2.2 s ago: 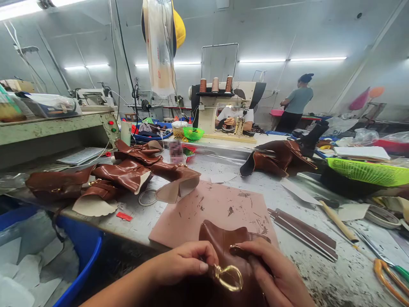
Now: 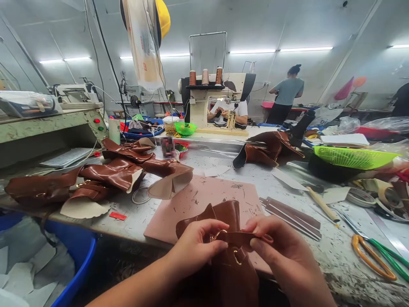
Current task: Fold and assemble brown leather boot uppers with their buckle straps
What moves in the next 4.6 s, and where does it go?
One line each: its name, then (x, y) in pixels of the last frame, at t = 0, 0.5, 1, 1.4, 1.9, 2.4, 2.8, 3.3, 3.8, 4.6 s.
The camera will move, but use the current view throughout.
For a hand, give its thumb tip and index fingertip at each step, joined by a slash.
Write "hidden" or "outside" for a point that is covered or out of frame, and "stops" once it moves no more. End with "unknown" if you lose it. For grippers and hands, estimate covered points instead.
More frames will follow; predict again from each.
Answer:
brown leather boot upper with gold buckle: (224, 247) (219, 243) (215, 230) (217, 230) (219, 233) (229, 242) (224, 234) (226, 234) (223, 229) (225, 231)
left hand: (229, 246)/(227, 231) (236, 233)/(232, 227) (221, 242)/(233, 237) (229, 246)/(234, 246) (225, 261)/(238, 263) (219, 262)/(238, 249) (228, 261)/(238, 259) (241, 278)/(246, 273) (248, 273)/(246, 264) (246, 274)/(249, 263)
right hand: (253, 237)/(259, 240) (237, 240)/(238, 246) (235, 236)/(228, 242) (238, 241)/(229, 244) (250, 252)/(239, 252) (249, 242)/(242, 244) (250, 258)/(253, 266) (254, 241)/(237, 239) (246, 231)/(245, 246) (249, 255)/(251, 260)

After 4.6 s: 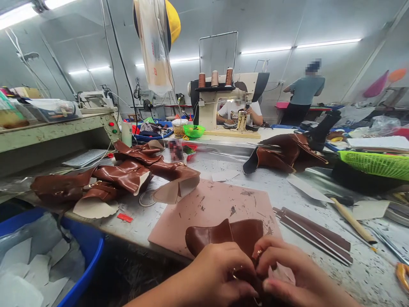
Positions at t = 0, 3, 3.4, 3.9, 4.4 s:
brown leather boot upper with gold buckle: (233, 246) (234, 265) (240, 289) (240, 292) (239, 295)
left hand: (256, 300)/(261, 288) (246, 271)/(254, 261) (247, 276)/(249, 267) (242, 282)/(242, 266) (247, 285)/(246, 275)

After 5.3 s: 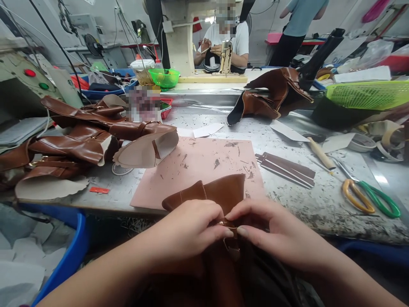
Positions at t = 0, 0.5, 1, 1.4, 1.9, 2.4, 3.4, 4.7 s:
brown leather boot upper with gold buckle: (219, 243) (218, 243) (216, 242) (218, 241) (218, 234) (214, 221) (216, 201) (218, 174)
left hand: (227, 230)/(216, 235) (227, 228)/(226, 222) (226, 230)/(224, 224) (229, 230)/(220, 224) (224, 226)/(221, 223) (232, 210)/(217, 209) (170, 259)/(174, 225) (220, 198)/(219, 177)
right hand: (238, 228)/(227, 222) (232, 227)/(227, 220) (232, 223)/(231, 229) (232, 231)/(232, 230) (233, 221)/(227, 231) (220, 253)/(217, 250) (262, 199)/(258, 173) unknown

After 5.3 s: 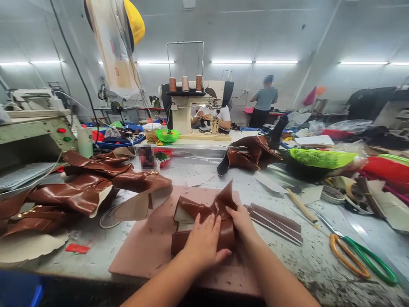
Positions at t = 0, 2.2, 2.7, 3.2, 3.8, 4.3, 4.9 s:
brown leather boot upper with gold buckle: (206, 222) (201, 225) (201, 225) (201, 225) (201, 235) stops
brown leather strip: hidden (217, 264) (222, 271) (141, 247) (170, 262) (170, 262) (175, 271)
left hand: (231, 253)/(220, 220) (216, 262)/(206, 279) (209, 258)/(203, 269) (119, 257)/(119, 249) (157, 273)/(172, 251) (170, 273)/(174, 253) (172, 291)/(177, 281)

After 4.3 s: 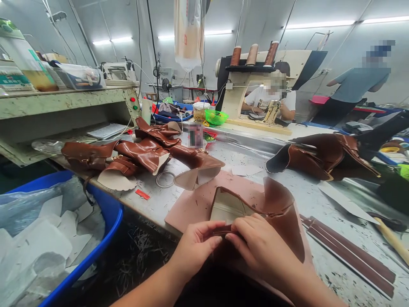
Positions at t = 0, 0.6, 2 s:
brown leather boot upper with gold buckle: (262, 220) (261, 220) (271, 233)
brown leather strip: (222, 230) (224, 239) (267, 243)
left hand: (226, 240)/(228, 224) (222, 255)/(224, 247) (266, 265)/(246, 249)
right hand: (231, 232)/(237, 243) (236, 241)/(242, 249) (285, 239)/(277, 223)

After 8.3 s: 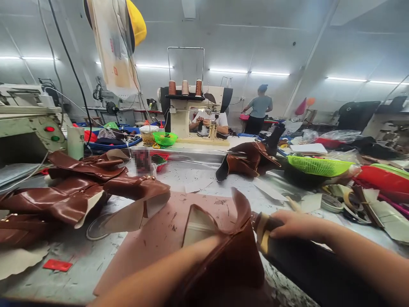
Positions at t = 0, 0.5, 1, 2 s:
brown leather boot upper with gold buckle: hidden hidden (185, 287) (223, 276)
black panel with tan edge: (307, 264) (240, 251) (230, 230) (193, 270)
right hand: (273, 237)/(267, 236) (193, 221)/(191, 203) (209, 252)/(192, 234) (244, 240)/(234, 221)

